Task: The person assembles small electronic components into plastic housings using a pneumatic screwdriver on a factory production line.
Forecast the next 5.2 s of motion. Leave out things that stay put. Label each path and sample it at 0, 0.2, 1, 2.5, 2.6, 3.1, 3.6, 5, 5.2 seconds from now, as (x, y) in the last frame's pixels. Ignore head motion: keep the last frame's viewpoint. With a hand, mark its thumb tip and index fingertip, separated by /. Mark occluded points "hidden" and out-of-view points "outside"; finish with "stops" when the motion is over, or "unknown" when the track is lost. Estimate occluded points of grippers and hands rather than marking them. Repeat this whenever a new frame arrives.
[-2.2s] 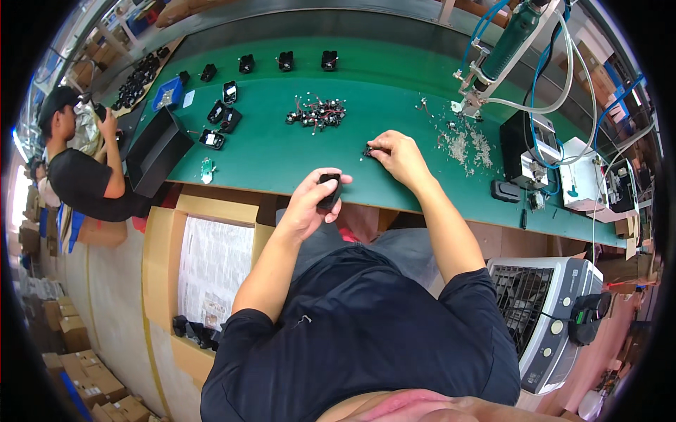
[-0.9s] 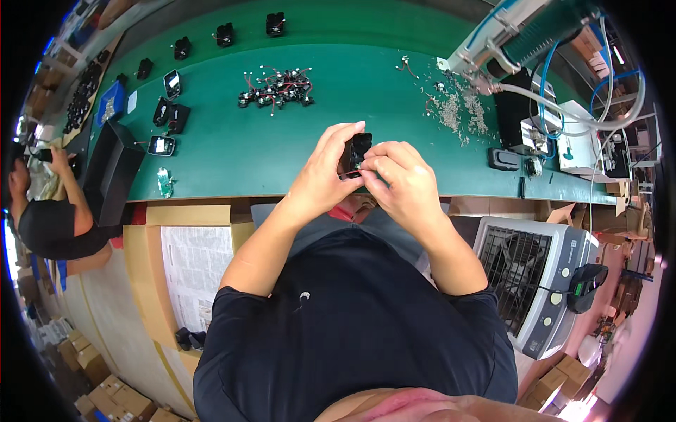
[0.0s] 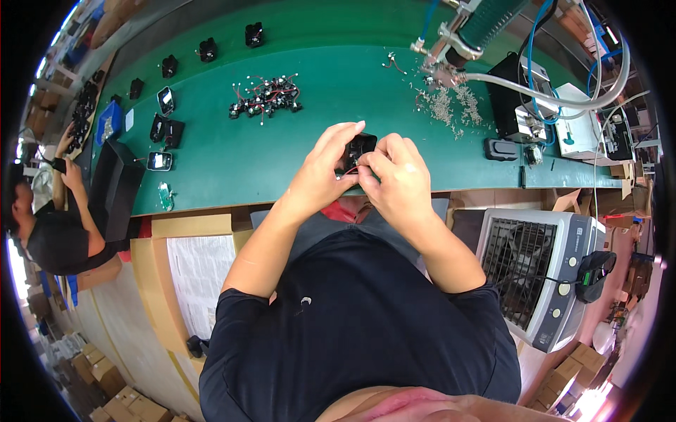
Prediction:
green pneumatic screwdriver: (484, 23) (484, 23) (468, 43) (460, 57) (435, 54) (426, 52) (502, 27) hidden (491, 8)
black plastic housing: (359, 152) (359, 142) (356, 132) (355, 135) (356, 139) (354, 142) (353, 121) (270, 38) (270, 38)
small wired electronic component: (355, 165) (352, 156) (355, 141) (356, 143) (358, 145) (356, 147) (353, 130) hidden hidden
small wired electronic component: hidden hidden hidden hidden hidden hidden hidden (313, 93) (328, 114)
left hand: (361, 175)/(362, 124) (363, 167)/(365, 118) (366, 160)/(355, 134) (369, 161)/(355, 117) (369, 162)/(355, 114) (370, 165)/(357, 115) (366, 143)/(354, 90) (248, 319)/(239, 320) (255, 330)/(244, 325)
right hand: (364, 170)/(366, 164) (365, 158)/(366, 151) (520, 8)/outside (560, 29)/outside (511, 30)/(419, 13) (467, 71)/(389, 30) (537, 0)/outside (317, 100)/(319, 92) (315, 116)/(319, 109)

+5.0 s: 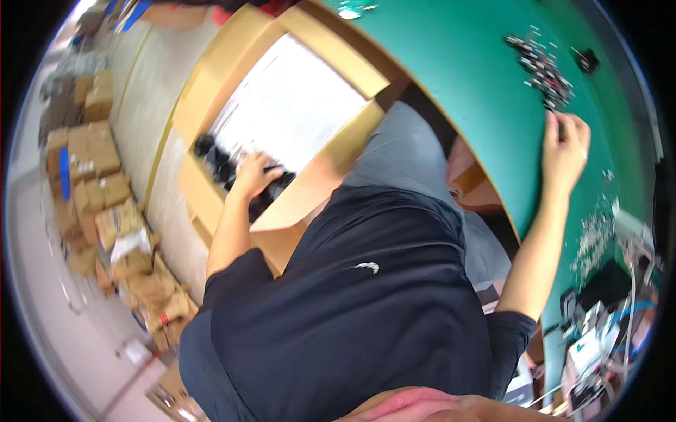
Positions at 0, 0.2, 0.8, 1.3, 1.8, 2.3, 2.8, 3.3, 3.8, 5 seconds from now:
green pneumatic screwdriver: hidden hidden hidden hidden hidden hidden hidden hidden (643, 272) (633, 257)
black plastic housing: hidden (261, 178) (259, 144) (512, 134) (519, 177) (523, 182) (529, 189) (548, 175) stops
small wired electronic component: (550, 107) (542, 131) (532, 115) (536, 180) (524, 196) (522, 196) (522, 191) (540, 182) (541, 182) hidden
left hand: (273, 171)/(263, 163) (268, 184)/(262, 170) (272, 153)/(268, 133) (513, 148)/(523, 105) (510, 202)/(546, 156) (505, 201)/(546, 173) (514, 199)/(553, 184) (529, 191)/(570, 173) (530, 200)/(560, 165) (527, 200)/(560, 170)
right hand: (547, 113)/(554, 111) (534, 119)/(541, 120) (531, 117)/(537, 120) (530, 186)/(537, 184) (525, 208)/(532, 210) (515, 209)/(526, 209) (519, 199)/(526, 197) (568, 220)/(587, 210) unknown

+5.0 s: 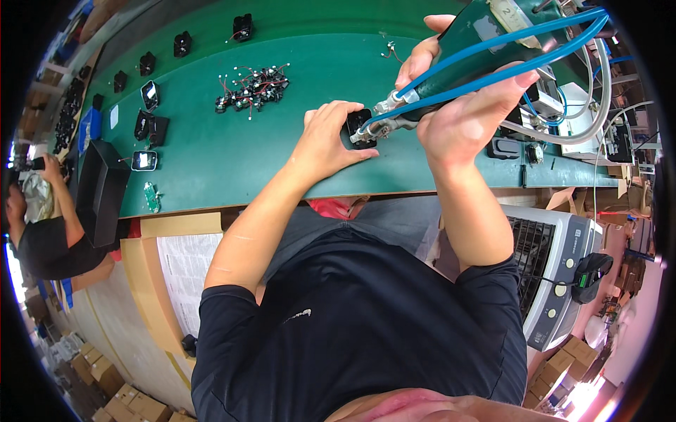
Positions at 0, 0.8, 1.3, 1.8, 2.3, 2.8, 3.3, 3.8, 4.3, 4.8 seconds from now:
green pneumatic screwdriver: (465, 58) (457, 39) (450, 43) (431, 37) (514, 43) (542, 14) stops
black plastic housing: (359, 129) (361, 135) (360, 137) (358, 135) (297, 15) (254, 28) stops
black plastic housing: hidden hidden hidden hidden hidden hidden hidden (245, 312) (228, 312) (227, 216)
small wired electronic component: hidden hidden hidden hidden hidden (268, 100) (265, 90) (337, 132) (351, 152) (345, 148)
left hand: (371, 155)/(360, 107) (372, 158)/(362, 111) (372, 157)/(361, 110) (372, 158)/(360, 112) (300, 37)/(296, 5) (177, 188)/(173, 180) (222, 330)/(218, 329) (248, 312)/(244, 311) (236, 307)/(228, 304) (229, 243)/(217, 181)
right hand: (552, 97)/(428, 21) (551, 68)/(421, 1) (531, 70)/(406, 13) (518, 48)/(403, 3) (545, 12)/(555, 9) (279, 105)/(265, 96) (270, 94)/(266, 86) (341, 133)/(336, 123) (343, 157)/(351, 150) (347, 153)/(349, 146)

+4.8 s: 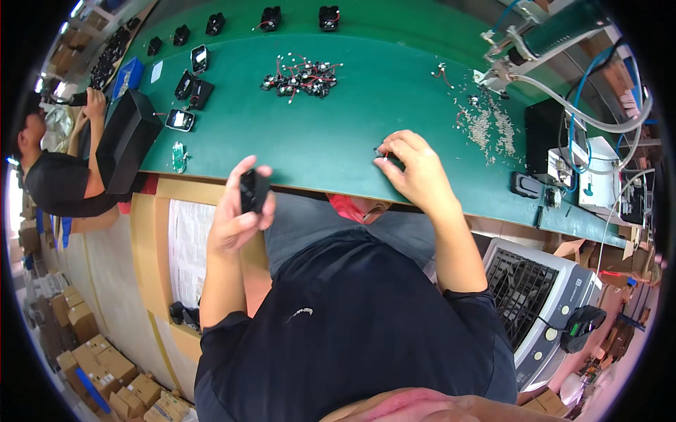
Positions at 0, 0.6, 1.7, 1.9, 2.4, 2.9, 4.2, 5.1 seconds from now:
green pneumatic screwdriver: (558, 30) (558, 30) (558, 30) (558, 30) (525, 87) (511, 94) (501, 85) (567, 86)
black plastic housing: (254, 192) (379, 146) (393, 132) (393, 129) (400, 134) (398, 139) (396, 149) (340, 22)
small wired electronic component: (381, 154) (381, 156) (394, 141) (393, 139) (399, 143) hidden (398, 154) hidden
left hand: (251, 218)/(251, 157) (386, 170)/(383, 119) (393, 154)/(404, 112) (396, 154)/(401, 106) (405, 164)/(404, 111) (403, 166)/(406, 118) (405, 168)/(406, 120) (338, 39)/(341, 5)
right hand: (382, 159)/(386, 153) (390, 166)/(391, 158) (400, 147)/(400, 138) (454, 130)/(469, 104) (598, 91)/(537, 43) (568, 131)/(488, 50) (558, 122)/(471, 48) (562, 85)/(616, 93)

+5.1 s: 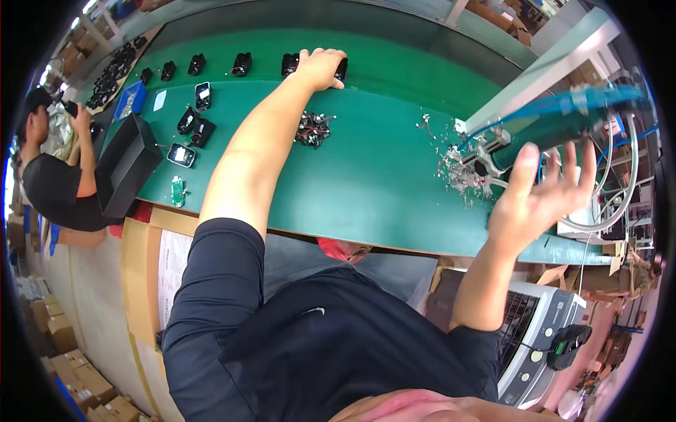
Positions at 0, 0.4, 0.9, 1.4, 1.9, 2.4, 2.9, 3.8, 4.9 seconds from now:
green pneumatic screwdriver: (544, 132) (521, 112) stops
black plastic housing: (340, 70) (313, 71) stops
black plastic housing: hidden hidden hidden (212, 341) (192, 316) (251, 289) (251, 276) (360, 186) (375, 193)
small wired electronic component: hidden hidden hidden (336, 214) (336, 214) (341, 253) (324, 264) (389, 206) (377, 204)
left hand: (337, 86)/(342, 52) (210, 183)/(206, 169) (201, 344)/(197, 341) (220, 343)/(206, 341) (199, 319)/(189, 321) (237, 276)/(254, 266) (244, 282)/(248, 253) (368, 214)/(363, 161) (377, 215)/(380, 167)
right hand: (535, 140)/(587, 137) (312, 152)/(302, 140) (293, 118)/(297, 112) (331, 139)/(335, 137) (336, 208)/(336, 201) (342, 266)/(345, 264) (331, 257)/(339, 257) (391, 213)/(393, 200) (386, 209)/(388, 204)

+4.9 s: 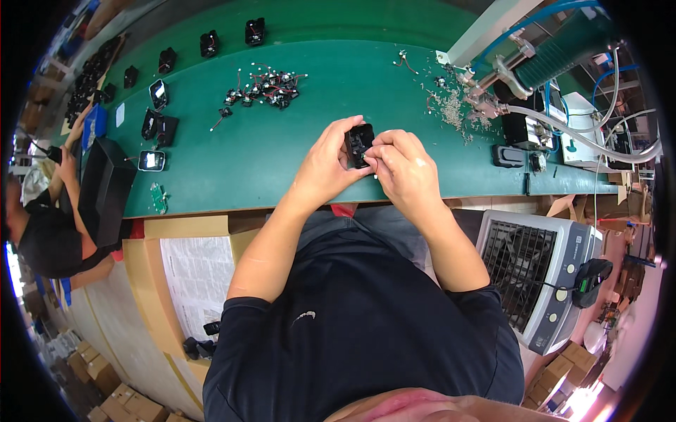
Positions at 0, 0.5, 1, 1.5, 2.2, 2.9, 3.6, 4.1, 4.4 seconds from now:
green pneumatic screwdriver: (555, 58) (555, 58) (555, 58) (555, 58) (555, 58) (504, 46) (491, 68) (491, 68) (484, 58)
black plastic housing: (359, 146) (359, 148) (359, 149) (357, 148) (371, 129) (377, 129) stops
small wired electronic component: (364, 157) (361, 158) (360, 157) (358, 158) (373, 139) (376, 137) hidden hidden hidden
left hand: (367, 169)/(358, 117) (363, 165)/(364, 124) (364, 171)/(365, 127) (364, 167)/(365, 126) (377, 150)/(378, 109) (383, 157)/(379, 109) stops
right hand: (375, 160)/(375, 155) (369, 161)/(368, 155) (366, 163)/(365, 158) (365, 161)/(364, 158) (386, 151)/(380, 137) (577, 27)/(515, 13) (563, 101)/(459, 32) (564, 105)/(458, 34) (568, 88)/(454, 24)

